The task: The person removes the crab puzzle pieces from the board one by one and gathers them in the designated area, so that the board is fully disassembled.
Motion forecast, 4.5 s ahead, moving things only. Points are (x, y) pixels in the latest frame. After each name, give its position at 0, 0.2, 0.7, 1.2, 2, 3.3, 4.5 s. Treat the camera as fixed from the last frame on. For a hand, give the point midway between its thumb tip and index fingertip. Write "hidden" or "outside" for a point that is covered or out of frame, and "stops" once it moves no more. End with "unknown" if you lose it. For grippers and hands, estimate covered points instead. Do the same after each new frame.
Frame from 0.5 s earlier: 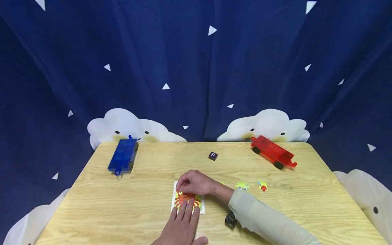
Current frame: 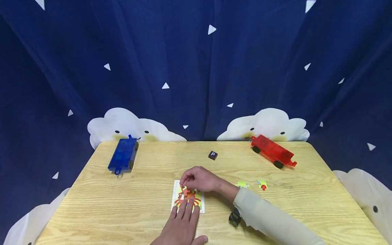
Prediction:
crab puzzle piece with side legs: (184, 193) (192, 188) (223, 187) (259, 187) (225, 202) (223, 205) (223, 206)
right hand: (186, 185) (194, 181) (225, 181) (258, 180) (226, 197) (220, 197) (192, 189)

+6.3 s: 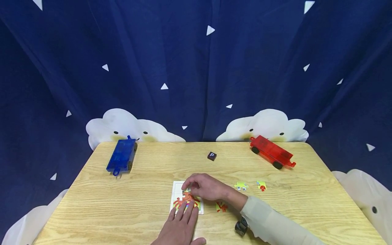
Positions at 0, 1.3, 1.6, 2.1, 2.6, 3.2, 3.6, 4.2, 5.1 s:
orange crab body puzzle piece: (188, 196) (202, 188) (221, 193) (244, 205) (245, 207) (245, 209) (245, 207) (245, 207) hidden
right hand: (189, 190) (204, 181) (224, 185) (245, 197) (246, 200) (244, 202) (243, 201) (235, 193) (198, 193)

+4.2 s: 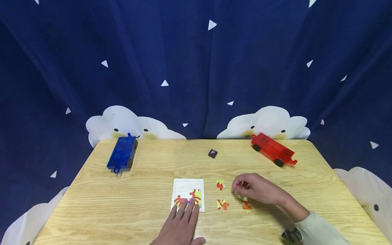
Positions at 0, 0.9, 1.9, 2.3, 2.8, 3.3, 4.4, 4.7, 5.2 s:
right hand: (237, 191) (198, 191) (198, 193) (197, 193) (196, 190) stops

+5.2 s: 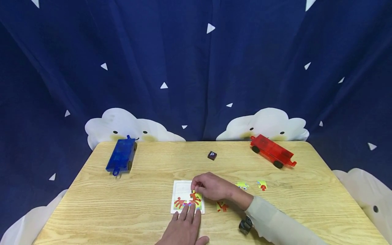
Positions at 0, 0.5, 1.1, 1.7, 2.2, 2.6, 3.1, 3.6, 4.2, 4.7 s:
yellow crab puzzle piece with legs: (196, 196) (215, 195) (257, 198) (268, 206) stops
right hand: (196, 189) (215, 188) (255, 191) (266, 199) (266, 200) (265, 199) (257, 194) (220, 189) (192, 192) (185, 194)

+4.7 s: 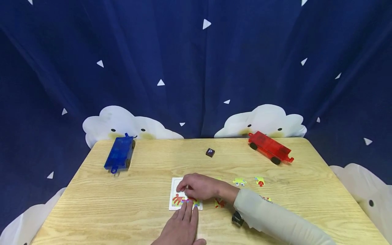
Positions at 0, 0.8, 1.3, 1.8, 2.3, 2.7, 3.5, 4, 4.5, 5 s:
corner puzzle piece with crab legs: (177, 200) (177, 199) (177, 198) (177, 198) (198, 186) (220, 200) (223, 223) stops
left hand: (203, 223) (203, 222) (202, 222) (202, 222) (202, 223) (190, 204) (177, 193) stops
right hand: (184, 191) (182, 192) (180, 194) (180, 191) (200, 180) (221, 194) (222, 215) (223, 215) (224, 211) (204, 196)

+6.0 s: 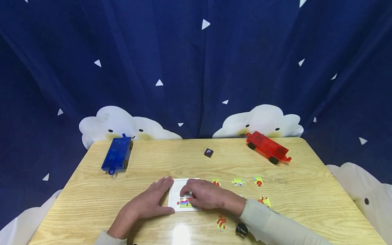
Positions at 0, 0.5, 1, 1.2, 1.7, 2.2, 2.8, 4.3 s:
rainbow-striped puzzle piece: (184, 203) (184, 202) (184, 203) (184, 203) (184, 203) (183, 203) (184, 204) (245, 222)
right hand: (187, 197) (188, 198) (189, 198) (189, 199) (190, 199) (186, 200) (186, 198) (244, 215)

